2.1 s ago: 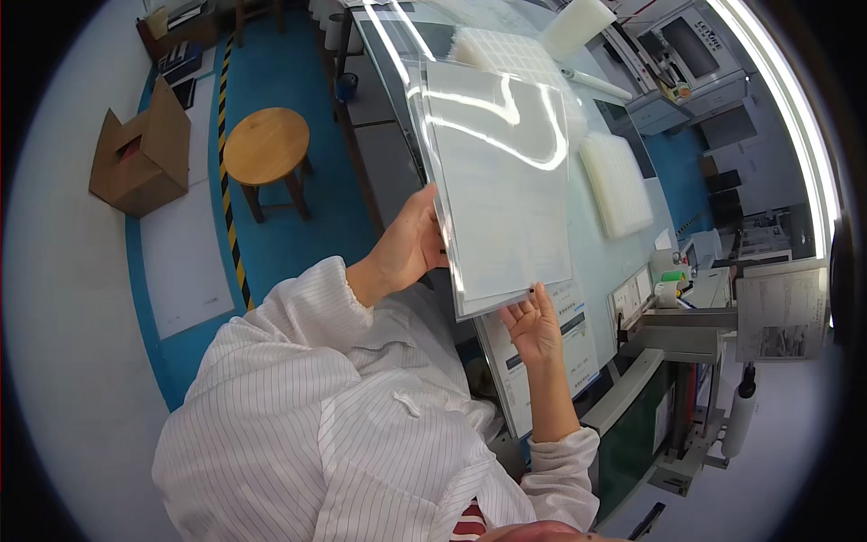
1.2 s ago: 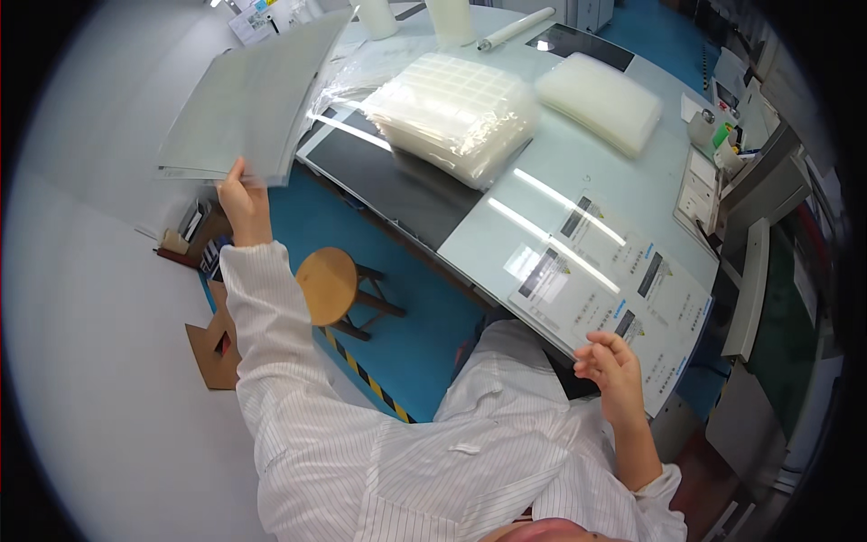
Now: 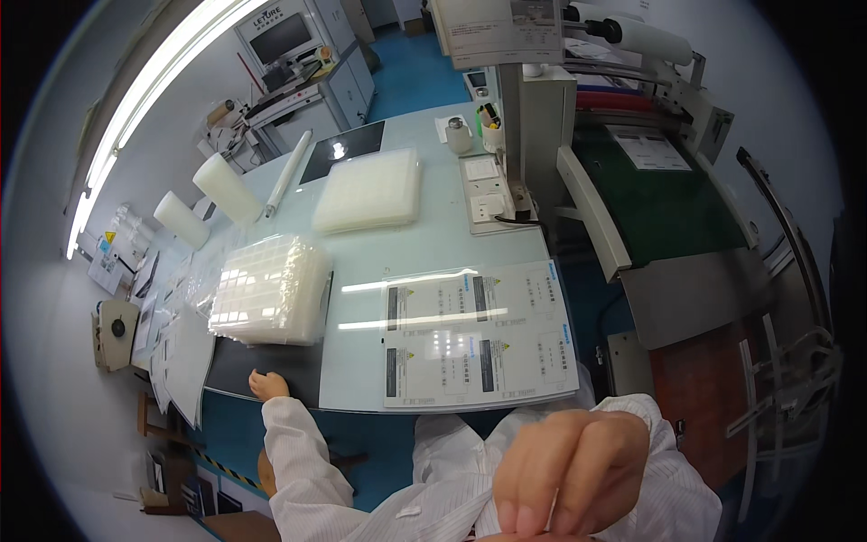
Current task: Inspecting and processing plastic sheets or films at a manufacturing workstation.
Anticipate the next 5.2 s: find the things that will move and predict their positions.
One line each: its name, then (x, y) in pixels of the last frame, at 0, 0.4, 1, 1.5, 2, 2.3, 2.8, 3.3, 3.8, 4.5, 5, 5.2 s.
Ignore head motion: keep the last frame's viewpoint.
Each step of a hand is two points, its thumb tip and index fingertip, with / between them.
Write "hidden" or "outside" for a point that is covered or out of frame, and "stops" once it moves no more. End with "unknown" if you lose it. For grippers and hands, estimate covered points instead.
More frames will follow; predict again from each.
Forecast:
left hand: (265, 374)/(253, 368) (316, 345)/(301, 342) (356, 320)/(353, 309) (357, 307)/(363, 299) (351, 311)/(356, 303) (350, 311)/(356, 302) (341, 316)/(346, 309) (339, 317)/(345, 310) (352, 312)/(357, 307) (342, 315)/(346, 310) stops
right hand: outside/(570, 540) outside/(644, 518) outside/(530, 539) (544, 541)/(548, 531) (581, 346)/(581, 338) (576, 360)/(580, 358) (576, 359)/(595, 350) (700, 272)/(696, 278) (721, 269)/(715, 269) (711, 272)/(711, 281) (715, 271)/(714, 274) (712, 266)/(712, 269)

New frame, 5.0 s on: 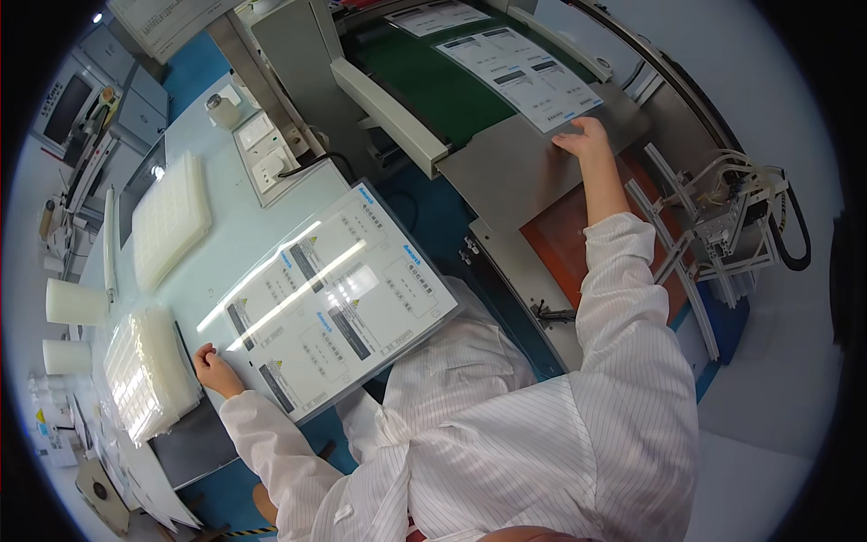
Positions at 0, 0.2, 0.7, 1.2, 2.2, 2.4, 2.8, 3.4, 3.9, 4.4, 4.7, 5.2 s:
printed plastic label sheet: (520, 76) (520, 76) (525, 82) (541, 118) (331, 253) (319, 334) (334, 313) (335, 308) (344, 306) stops
left hand: (209, 355)/(209, 346) (209, 356)/(210, 348) (208, 355)/(210, 347) (209, 356)/(210, 348) (211, 356)/(232, 341) (227, 378)/(258, 363) (252, 365)/(252, 360) (257, 365)/(249, 360) (241, 373)/(237, 365) (233, 374)/(233, 364) stops
right hand: (571, 119)/(571, 122) (564, 115)/(566, 117) (518, 121)/(534, 106) (520, 156)/(542, 134) (459, 302)/(415, 300) (451, 323)/(415, 328) (452, 315)/(421, 309) (458, 318)/(425, 304) (519, 192)/(518, 171) (530, 184)/(534, 166) (540, 179)/(548, 164) (533, 179)/(548, 162)

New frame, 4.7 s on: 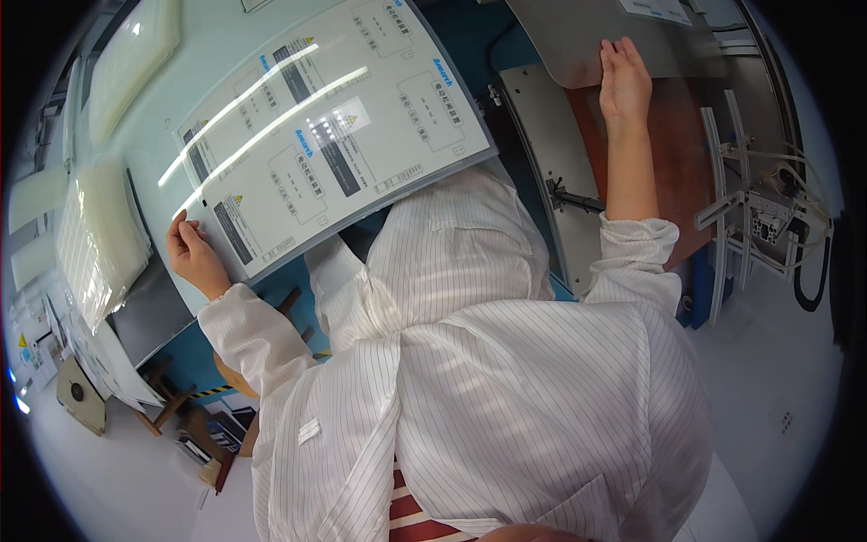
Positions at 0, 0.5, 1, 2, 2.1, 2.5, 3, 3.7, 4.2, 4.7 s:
printed plastic label sheet: (656, 8) (656, 8) (652, 12) (293, 155) (302, 150) (322, 127) stops
left hand: (183, 222)/(185, 211) (183, 222)/(185, 211) (186, 219)/(188, 208) (171, 231)/(203, 206) (196, 205)/(219, 192) (201, 173)/(201, 181) (197, 174)/(199, 179) (200, 174)/(186, 180) (172, 197)/(177, 191) (175, 196)/(182, 190)
right hand: (612, 51)/(622, 41) (606, 46)/(624, 39) (669, 74)/(665, 82) (496, 112)/(474, 92) (486, 128)/(477, 118) (482, 136)/(495, 146) (487, 135)/(499, 149) (490, 127)/(509, 131) (614, 46)/(623, 43) (665, 36)/(657, 42)

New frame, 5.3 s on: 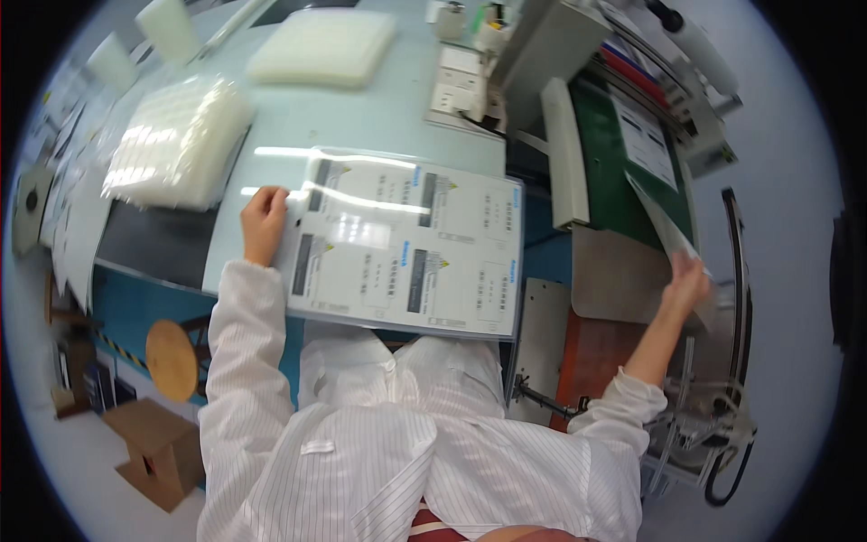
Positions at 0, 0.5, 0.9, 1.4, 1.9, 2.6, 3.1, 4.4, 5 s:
printed plastic label sheet: (671, 244) (593, 114) (397, 242) (408, 244) (408, 242) (407, 241) (407, 241) (407, 241) hidden
printed plastic label sheet: (643, 138) (643, 138) (643, 138) (643, 138) (643, 138) (643, 138) (643, 138) (629, 156) (403, 239)
left hand: (280, 195)/(283, 196) (295, 181)/(352, 218) (308, 235)/(311, 235) (294, 258)/(287, 249) (294, 260)/(280, 243) (269, 216)/(271, 212) (270, 219)/(272, 217) (291, 202)/(328, 212) (297, 243)/(293, 236)
right hand: (693, 258)/(691, 254) (723, 264)/(729, 215) (519, 316)/(516, 315) (510, 318)/(509, 331) (508, 318)/(513, 329) (627, 277)/(626, 273) (656, 287)/(644, 288) (707, 271)/(719, 240) (520, 293)/(521, 291)

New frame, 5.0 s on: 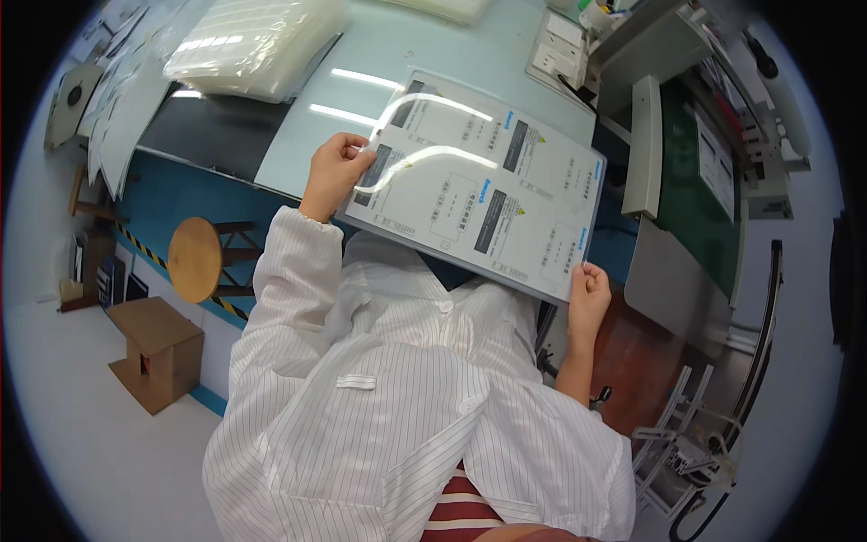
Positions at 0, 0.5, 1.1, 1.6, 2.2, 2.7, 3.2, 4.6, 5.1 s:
printed plastic label sheet: (715, 165) (715, 165) (715, 165) (715, 165) (718, 232) (726, 190) (485, 175) (487, 185) (491, 194)
left hand: (373, 155)/(368, 149) (366, 158)/(358, 145) (345, 131)/(345, 123) (346, 128)/(348, 124) (356, 131)/(357, 126) (370, 124)/(379, 125) (346, 114)/(377, 116) (367, 148)/(355, 124) (361, 127)/(354, 112)
right hand: (578, 267)/(578, 266) (571, 268)/(582, 267) (681, 284)/(679, 283) (700, 291)/(689, 288) (700, 274)/(697, 277) (770, 249)/(775, 227) (636, 284)/(631, 259) (591, 278)/(600, 293) (691, 269)/(685, 265)

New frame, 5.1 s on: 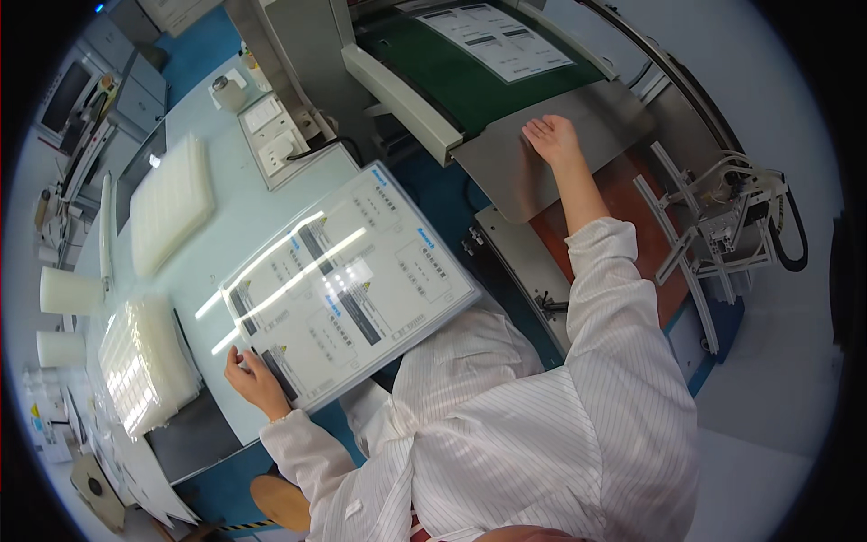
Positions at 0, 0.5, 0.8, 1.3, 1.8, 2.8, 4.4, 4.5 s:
printed plastic label sheet: (494, 41) (494, 41) (520, 60) (502, 71) (253, 381) (341, 293) (344, 285) (344, 285)
printed plastic label sheet: hidden (445, 5) (445, 5) (445, 5) (445, 5) (445, 5) (518, 55) (518, 56)
left hand: (245, 353)/(234, 348) (246, 356)/(236, 350) (247, 355)/(239, 348) (252, 344)/(245, 341) (209, 374)/(248, 340) (276, 368)/(256, 360) (253, 349)/(237, 344) (254, 348)/(237, 343)
right hand: (543, 113)/(538, 115) (555, 98)/(546, 101) (562, 98)/(560, 102) (558, 35)/(545, 34) (514, 150)/(474, 121) (465, 267)/(477, 274) (562, 100)/(554, 104) (563, 100)/(554, 104)

